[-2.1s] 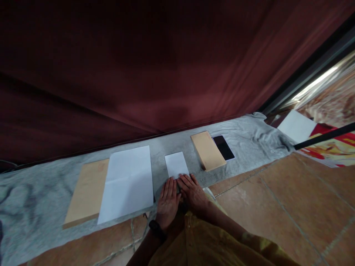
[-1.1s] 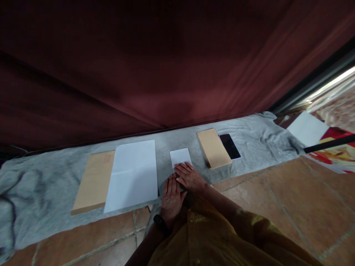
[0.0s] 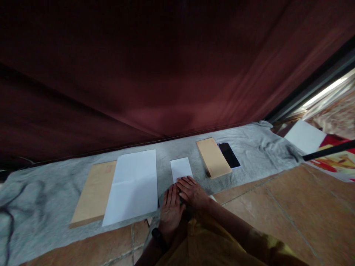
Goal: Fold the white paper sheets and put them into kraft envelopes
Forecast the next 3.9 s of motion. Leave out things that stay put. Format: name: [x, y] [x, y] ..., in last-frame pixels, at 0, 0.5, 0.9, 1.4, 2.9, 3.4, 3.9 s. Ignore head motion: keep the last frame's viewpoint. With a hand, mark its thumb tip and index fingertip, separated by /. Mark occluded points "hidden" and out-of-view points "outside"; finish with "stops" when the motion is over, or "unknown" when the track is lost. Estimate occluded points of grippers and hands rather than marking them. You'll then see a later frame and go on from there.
left hand: [181, 203]/[179, 190] [178, 177]/[175, 167] [178, 174]/[174, 163] [179, 174]/[174, 163] [186, 202]/[180, 188] [187, 204]/[182, 186] [182, 200]/[180, 185]
right hand: [180, 195]/[176, 185] [182, 199]/[177, 188] [184, 200]/[179, 189] [187, 200]/[183, 188] [196, 194]/[191, 187] [192, 181]/[193, 177] [191, 179]/[192, 180]

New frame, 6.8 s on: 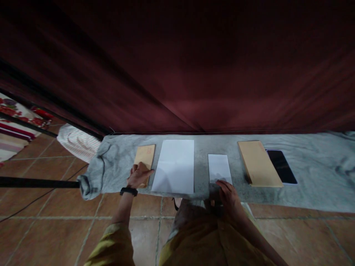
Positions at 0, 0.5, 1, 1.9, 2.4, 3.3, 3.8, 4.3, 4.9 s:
kraft envelope: hidden hidden [142, 155] [189, 174] [194, 182] [194, 183] [184, 173] [186, 170] [184, 170]
right hand: [222, 191]/[216, 184] [222, 192]/[215, 184] [213, 189]/[208, 178] [212, 172]/[209, 172] [214, 185]/[208, 188] unknown

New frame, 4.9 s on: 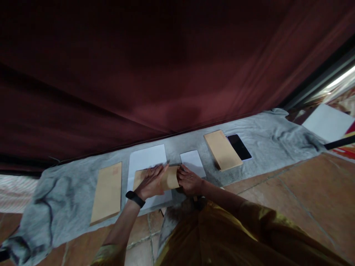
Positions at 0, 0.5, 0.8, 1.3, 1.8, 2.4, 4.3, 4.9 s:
left hand: [162, 192]/[167, 165] [161, 190]/[165, 164] [161, 187]/[164, 163] [181, 189]/[182, 168] [196, 197]/[198, 179] [176, 189]/[171, 165] [164, 188]/[164, 161] [165, 186]/[166, 160]
right hand: [181, 188]/[177, 183] [196, 183]/[189, 176] [205, 172]/[204, 167] [204, 171]/[204, 167] [202, 169]/[202, 166] [201, 168]/[201, 169] [173, 176]/[174, 178] [171, 167]/[170, 169]

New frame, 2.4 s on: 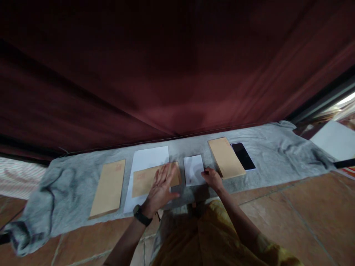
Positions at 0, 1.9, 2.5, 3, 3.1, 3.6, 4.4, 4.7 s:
left hand: [177, 192]/[174, 167] [165, 190]/[167, 163] [166, 188]/[169, 162] [165, 191]/[169, 164] [164, 192]/[168, 164] [164, 188]/[168, 162] stops
right hand: [203, 174]/[203, 174] [174, 179]/[175, 181] [173, 169]/[172, 171] [168, 162]/[167, 166] [169, 162]/[166, 167] unknown

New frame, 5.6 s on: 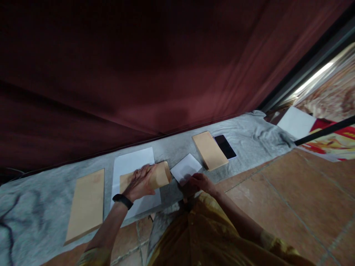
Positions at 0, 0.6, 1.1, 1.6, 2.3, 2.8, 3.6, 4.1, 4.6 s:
folded white paper: [186, 169] [185, 171] [186, 172] [183, 170] [180, 170] stops
right hand: [189, 179]/[189, 184] [184, 165]/[182, 162] [185, 162]/[183, 163] [183, 160]/[180, 161] [179, 160]/[176, 161] [179, 161]/[176, 162] [178, 163]/[176, 162] [195, 175]/[193, 166] [192, 175]/[191, 166]

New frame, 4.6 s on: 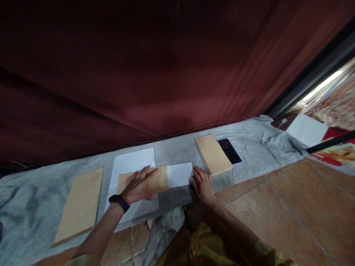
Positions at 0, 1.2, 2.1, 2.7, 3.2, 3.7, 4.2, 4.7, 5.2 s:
folded white paper: [180, 174] [178, 174] [176, 174] [173, 175] [172, 176] [172, 176] [171, 174] hidden hidden
left hand: [151, 199]/[156, 171] [151, 200]/[156, 171] [156, 197]/[157, 169] [156, 196]/[158, 165] [158, 194]/[159, 165] [159, 194]/[160, 165] stops
right hand: [193, 180]/[192, 170] [190, 178]/[189, 170] [191, 177]/[188, 170] [187, 178]/[185, 170] [182, 181]/[179, 174] [178, 182]/[176, 174] [173, 183]/[171, 175] [172, 184]/[169, 176] [170, 185]/[169, 175]

